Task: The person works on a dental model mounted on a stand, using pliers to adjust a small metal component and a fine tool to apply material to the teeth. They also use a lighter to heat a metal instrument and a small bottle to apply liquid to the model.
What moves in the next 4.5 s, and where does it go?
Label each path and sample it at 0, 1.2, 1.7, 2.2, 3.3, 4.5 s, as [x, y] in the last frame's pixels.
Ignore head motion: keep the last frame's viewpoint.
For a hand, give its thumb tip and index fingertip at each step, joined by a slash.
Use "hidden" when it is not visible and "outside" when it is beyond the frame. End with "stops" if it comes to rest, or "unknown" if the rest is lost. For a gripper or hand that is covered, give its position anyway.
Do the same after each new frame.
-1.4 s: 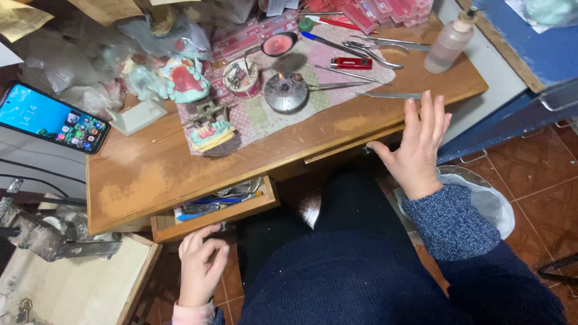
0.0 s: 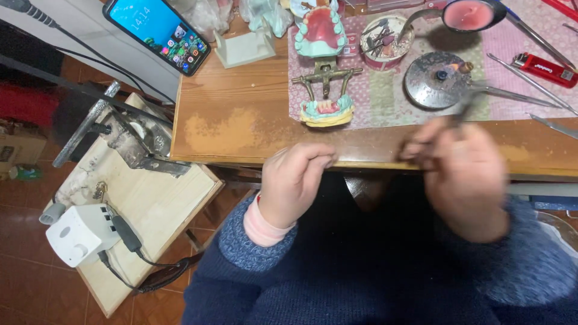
metal pliers: [461, 116] [394, 166] [356, 180] [361, 186] [370, 195] [373, 206]
small bent metal wire: hidden [353, 179] [341, 174] [344, 179] hidden hidden
left hand: [329, 155]/[328, 150] [347, 188]/[338, 183] [334, 184]/[326, 182] [340, 189]/[327, 187] [356, 205]/[351, 195] [353, 208]/[348, 205]
right hand: [442, 135]/[427, 141] [361, 182]/[365, 176] [361, 189]/[342, 175] [363, 189]/[348, 184] [358, 188]/[355, 188] [363, 204]/[364, 210]

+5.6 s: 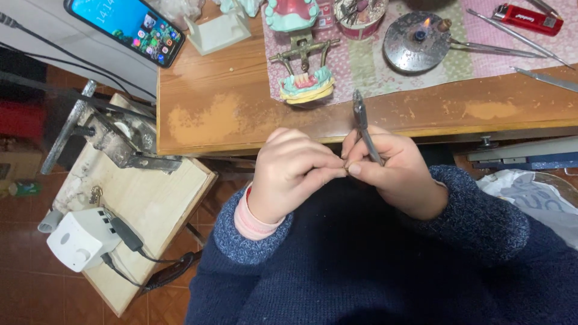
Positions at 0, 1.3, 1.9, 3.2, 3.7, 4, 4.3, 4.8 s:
metal pliers: [364, 126] [361, 168] [363, 168] [359, 137] [359, 128] [359, 126] [381, 119] [406, 115]
small bent metal wire: [347, 168] [347, 169] [349, 171] [328, 138] [331, 126] [327, 127] [323, 134] [352, 151]
left hand: [342, 174]/[335, 167] [335, 173]/[330, 170] [335, 174]/[331, 172] [328, 144]/[321, 140] [327, 127]/[329, 136] [327, 131]/[331, 131] [322, 138]/[310, 141] [341, 159]/[335, 154]
right hand: [351, 170]/[352, 173] [346, 166]/[344, 165] [344, 164]/[347, 165] [386, 141]/[389, 140] [386, 137]/[394, 137] [386, 138]/[392, 136] [388, 145]/[370, 117] [362, 153]/[366, 142]

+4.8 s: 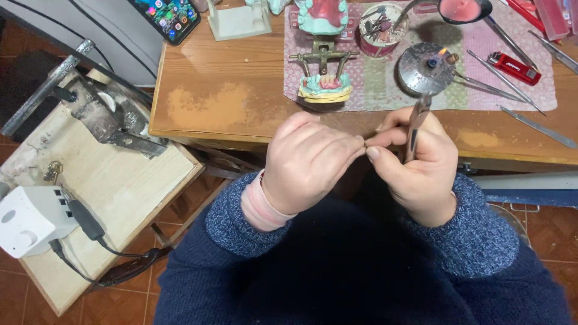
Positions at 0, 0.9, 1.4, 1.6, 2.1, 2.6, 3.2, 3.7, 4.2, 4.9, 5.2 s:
metal pliers: [416, 122] [376, 162] [378, 165] [379, 167] [378, 176] [379, 195] [427, 113] [425, 117] [434, 133] [393, 143] [371, 153]
small bent metal wire: [366, 146] [367, 161] [368, 164] [370, 166] hidden hidden [375, 161] [371, 164] [368, 153] [354, 154] [345, 147]
left hand: [359, 150]/[357, 143] [359, 167]/[354, 161] [361, 170]/[355, 162] [362, 170]/[356, 162] [369, 177]/[363, 168] [366, 195]/[369, 188] [353, 162]/[361, 160] [366, 167]/[363, 153] [364, 161]/[360, 151] [349, 154]/[340, 150] [336, 151]/[325, 149]
right hand: [371, 152]/[375, 142] [357, 159]/[358, 152] [355, 160]/[362, 157] [356, 160]/[363, 159] [357, 166]/[363, 167] [348, 199]/[358, 188] [384, 161]/[378, 150] [377, 168]/[380, 165] [372, 154]/[376, 152] [366, 164]/[368, 151] [387, 163]/[368, 150]

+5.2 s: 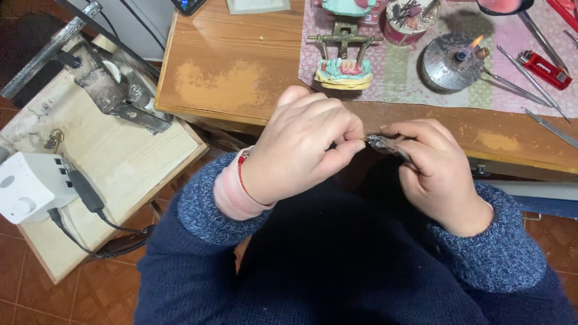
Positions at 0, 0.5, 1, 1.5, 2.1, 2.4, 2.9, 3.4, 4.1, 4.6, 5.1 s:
metal pliers: [390, 148] [382, 148] [383, 150] [382, 148] [378, 150] [376, 151] [377, 158] [382, 176] [385, 187] [386, 199] [389, 222]
small bent metal wire: [366, 139] [361, 142] [362, 141] [363, 138] [359, 141] [358, 143] [361, 150] [369, 168] hidden hidden hidden
left hand: [358, 142]/[348, 140] [358, 145]/[348, 143] [358, 146]/[348, 144] [359, 145]/[349, 138] [352, 147]/[346, 140] [355, 149]/[347, 143] [355, 154]/[348, 153] [363, 172]/[358, 166] [372, 180]/[371, 172] [374, 190]/[374, 181] [382, 218]/[380, 209]
right hand: [405, 159]/[387, 145] [402, 157]/[389, 147] [396, 159]/[386, 162] [389, 156]/[382, 157] [382, 154]/[376, 152] [380, 157]/[374, 150] [379, 163]/[369, 162] [379, 182]/[379, 189] [369, 192]/[376, 203] [369, 199]/[379, 213] [368, 232]/[386, 239]

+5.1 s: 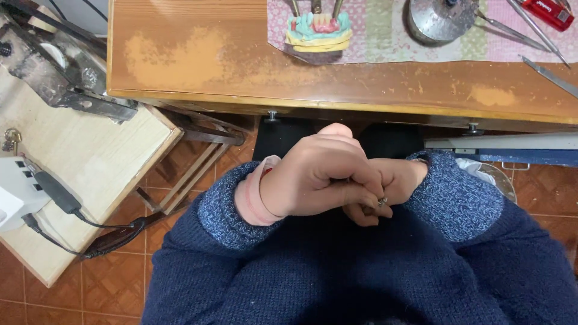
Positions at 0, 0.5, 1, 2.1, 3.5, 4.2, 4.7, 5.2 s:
metal pliers: [382, 201] [417, 127] [433, 78] [390, 156] [401, 160] [404, 167] [427, 126] outside
small bent metal wire: hidden hidden [379, 141] hidden hidden hidden [383, 136] [350, 106]
left hand: [373, 205]/[370, 195] [364, 149]/[361, 144] [378, 146]/[379, 136] [371, 160]/[384, 157] [372, 168]/[390, 165] [375, 174]/[389, 170] [370, 141]/[367, 135] [339, 106]/[344, 101]
right hand: [360, 214]/[380, 219] [374, 163]/[356, 140] [383, 139]/[383, 139] [352, 146]/[351, 135] [342, 159]/[358, 132] [348, 173]/[356, 147] [375, 138]/[383, 94] [575, 67]/[572, 68]

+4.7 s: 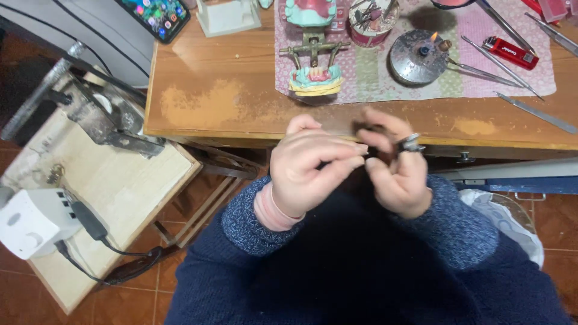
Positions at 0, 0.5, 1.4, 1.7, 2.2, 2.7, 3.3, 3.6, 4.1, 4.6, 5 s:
metal pliers: [406, 146] [547, 64] [547, 51] [547, 51] [547, 51] hidden hidden hidden hidden hidden hidden
small bent metal wire: [367, 155] [341, 132] [354, 118] [341, 118] [337, 108] [337, 99] [339, 106] [339, 112] [345, 96] [350, 91] [371, 90]
dental model on hinged metal stand: [314, 58] [314, 58] [314, 58] [314, 58] [314, 58] [314, 58] [314, 58] [314, 58] [314, 58] [322, 60] [325, 64]
left hand: [357, 160]/[353, 155] [332, 132]/[336, 129] [346, 125]/[357, 124] [335, 120]/[342, 120] [333, 119]/[338, 113] [332, 105]/[330, 91] [321, 112]/[329, 100] [324, 117]/[332, 106] [327, 101]/[321, 90] [335, 93]/[325, 72] [334, 108]/[325, 89]
right hand: [366, 160]/[370, 121] [541, 93]/[540, 94] [353, 132]/[362, 112] [345, 121]/[345, 106] [345, 108]/[341, 98] [347, 99]/[348, 96] [357, 102]/[351, 99] [349, 114]/[346, 115] [351, 99]/[349, 101] [355, 90]/[355, 91] [379, 92]/[382, 94]

